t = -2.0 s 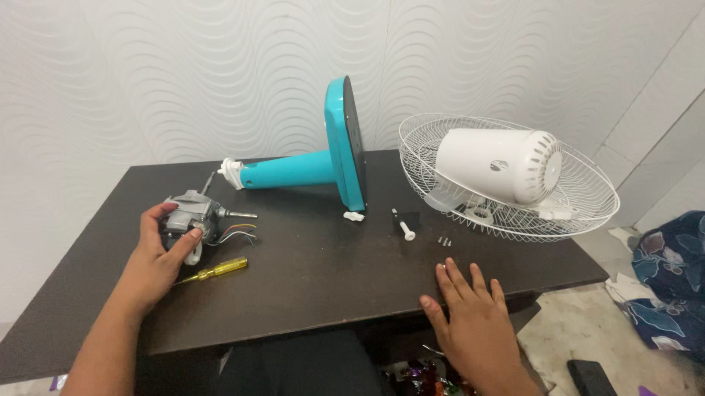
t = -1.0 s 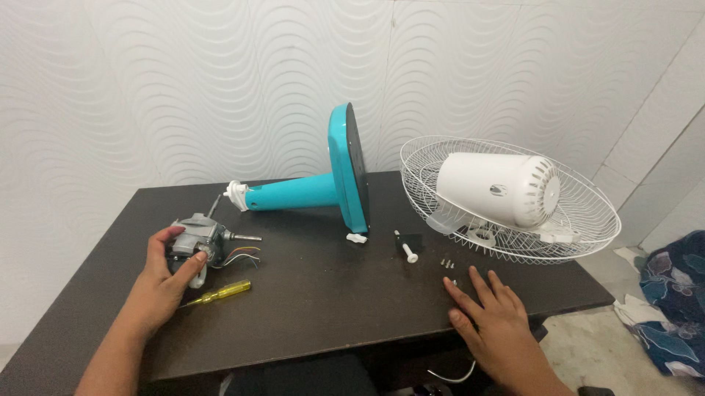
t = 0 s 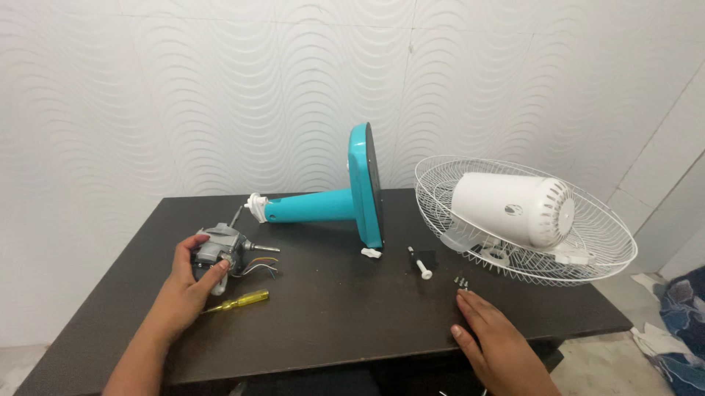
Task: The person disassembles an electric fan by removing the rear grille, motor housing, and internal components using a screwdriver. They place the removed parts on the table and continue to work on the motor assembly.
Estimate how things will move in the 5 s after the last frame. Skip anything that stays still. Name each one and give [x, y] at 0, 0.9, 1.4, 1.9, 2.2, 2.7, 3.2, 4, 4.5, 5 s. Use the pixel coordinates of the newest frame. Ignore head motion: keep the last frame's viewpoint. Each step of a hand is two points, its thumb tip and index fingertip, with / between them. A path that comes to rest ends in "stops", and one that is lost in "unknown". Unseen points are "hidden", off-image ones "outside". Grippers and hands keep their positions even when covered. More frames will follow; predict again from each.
grey metal fan motor: [222, 252] [222, 254] [221, 253] [223, 249] [218, 250] [209, 250] [216, 247] [219, 246] stops
round white plastic cap: [219, 286] [219, 286] [219, 286] [219, 286] [219, 286] [215, 285] [220, 275] [249, 243] [271, 225] [287, 214]
left hand: [224, 262]/[203, 239] [225, 262]/[203, 239] [224, 263]/[202, 241] [226, 265]/[205, 243] [221, 261]/[201, 240] [206, 263]/[198, 243] [201, 252]/[196, 237] [205, 250]/[198, 236] [213, 246]/[202, 228] [213, 245]/[200, 225]
right hand: [455, 330]/[460, 296] [437, 295]/[445, 278] [438, 289]/[453, 277] [428, 309]/[435, 320] [295, 291]/[303, 289] [223, 283]/[223, 257] [212, 297]/[219, 263] [236, 261]/[250, 237] [257, 236]/[268, 228] [284, 230]/[286, 232]

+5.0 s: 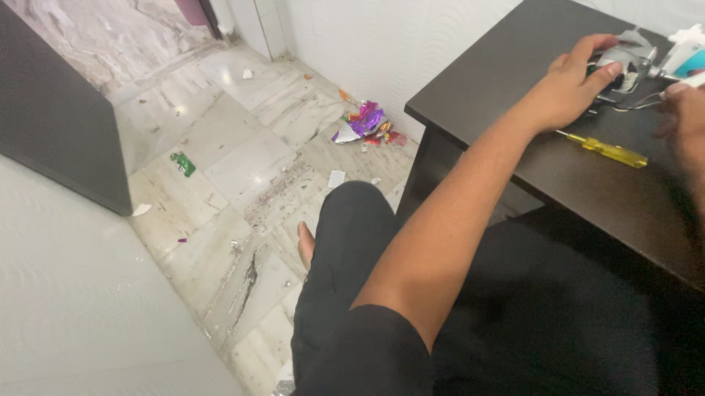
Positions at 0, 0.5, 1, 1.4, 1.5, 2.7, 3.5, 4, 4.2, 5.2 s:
grey metal fan motor: [626, 64] [609, 87] [619, 72] [607, 58] [611, 57] [614, 61] [610, 67] [605, 67] [605, 67] [647, 61]
round white plastic cap: [692, 81] [672, 104] outside outside outside outside stops
left hand: [622, 64]/[617, 30] [602, 86]/[597, 59] [614, 69]/[607, 44] [601, 54]/[597, 29] [600, 53]/[596, 29] [607, 59]/[602, 33] [601, 64]/[598, 38] [598, 61]/[590, 34] [598, 66]/[593, 41] [621, 88]/[630, 45]
right hand: [677, 100]/[668, 104] [657, 103]/[694, 101] outside outside outside outside outside [685, 108]/[685, 112] [658, 121]/[663, 116] [645, 110]/[675, 87]

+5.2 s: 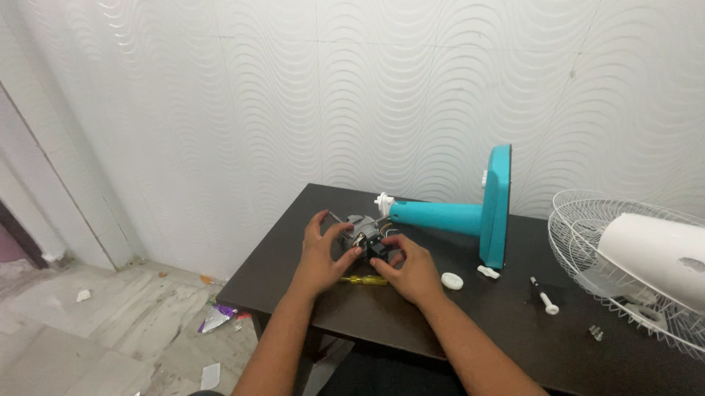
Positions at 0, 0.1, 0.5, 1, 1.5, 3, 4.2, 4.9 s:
grey metal fan motor: [361, 234] [361, 236] [354, 238] [343, 230] [343, 233] [341, 238] stops
yellow screwdriver: [366, 280] [366, 280] [365, 278] [387, 244] [390, 244] [382, 252] stops
left hand: [357, 253]/[348, 227] [359, 253]/[344, 228] [353, 259]/[343, 215] [346, 250]/[333, 217] [355, 256]/[333, 219] [350, 258]/[330, 218] [352, 259]/[332, 217] [353, 255]/[335, 215]
right hand: [374, 264]/[385, 243] [372, 268]/[386, 244] [364, 287]/[382, 269] [383, 245]/[387, 244] [389, 242]/[391, 245] [385, 253]/[379, 246] [390, 245]/[383, 252] [385, 247]/[385, 247]

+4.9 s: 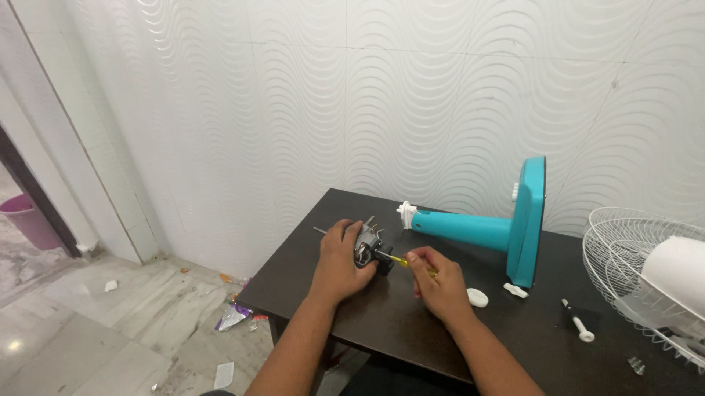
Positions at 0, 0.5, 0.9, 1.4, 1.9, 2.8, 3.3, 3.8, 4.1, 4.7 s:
grey metal fan motor: [367, 246] [366, 246] [366, 247] [366, 247] [365, 246] [369, 251] [373, 251] [376, 254] stops
yellow screwdriver: [408, 263] [408, 263] [407, 264] [410, 267] [411, 266] [420, 271] [413, 275] [406, 280] [407, 279] [406, 273]
left hand: [374, 264]/[358, 222] [373, 260]/[362, 226] [370, 259]/[361, 226] [370, 259]/[360, 227] [370, 261]/[361, 227] [373, 263]/[364, 229] [379, 271]/[370, 234] [382, 272]/[373, 235] [383, 272]/[374, 236] [385, 273]/[378, 234]
right hand: [408, 258]/[407, 258] [409, 256]/[406, 259] [408, 260]/[406, 262] [402, 268]/[402, 260] [404, 264]/[403, 260] [410, 271]/[408, 266] [394, 268]/[398, 258] stops

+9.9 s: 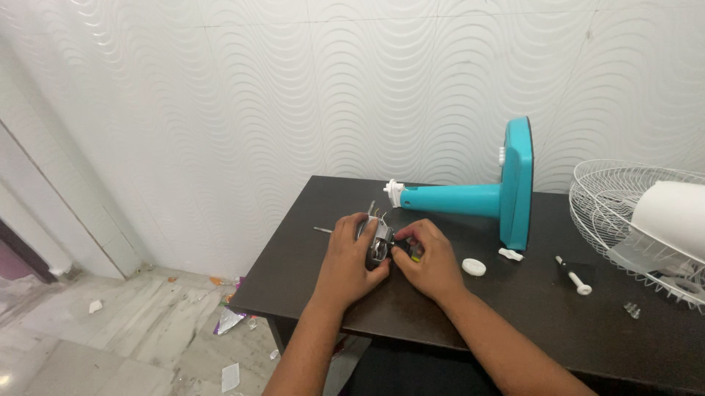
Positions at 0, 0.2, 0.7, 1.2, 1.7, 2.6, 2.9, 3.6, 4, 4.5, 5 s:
grey metal fan motor: [379, 240] [376, 240] [377, 230] [376, 230] [374, 233] [381, 237] [384, 240] [384, 241] [366, 238] [362, 234] [356, 236]
yellow screwdriver: [415, 257] [413, 259] hidden hidden hidden [403, 265] [402, 264] [405, 263] [407, 261] [409, 258] [409, 241]
left hand: [385, 261]/[374, 220] [385, 260]/[381, 221] [378, 249]/[389, 228] [380, 250]/[389, 233] [377, 248]/[383, 240] [378, 242]/[378, 238] [378, 241]/[378, 237] [376, 244]/[379, 231] [369, 277]/[358, 205] [362, 264]/[352, 207] [360, 266]/[347, 210]
right hand: [397, 252]/[402, 237] [393, 255]/[398, 229] [387, 260]/[396, 232] [387, 264]/[391, 232] [388, 264]/[388, 233] [386, 265]/[391, 238] [386, 267]/[390, 242] [389, 265]/[391, 236] [391, 262]/[386, 232] [395, 262]/[401, 244] [404, 238]/[406, 226]

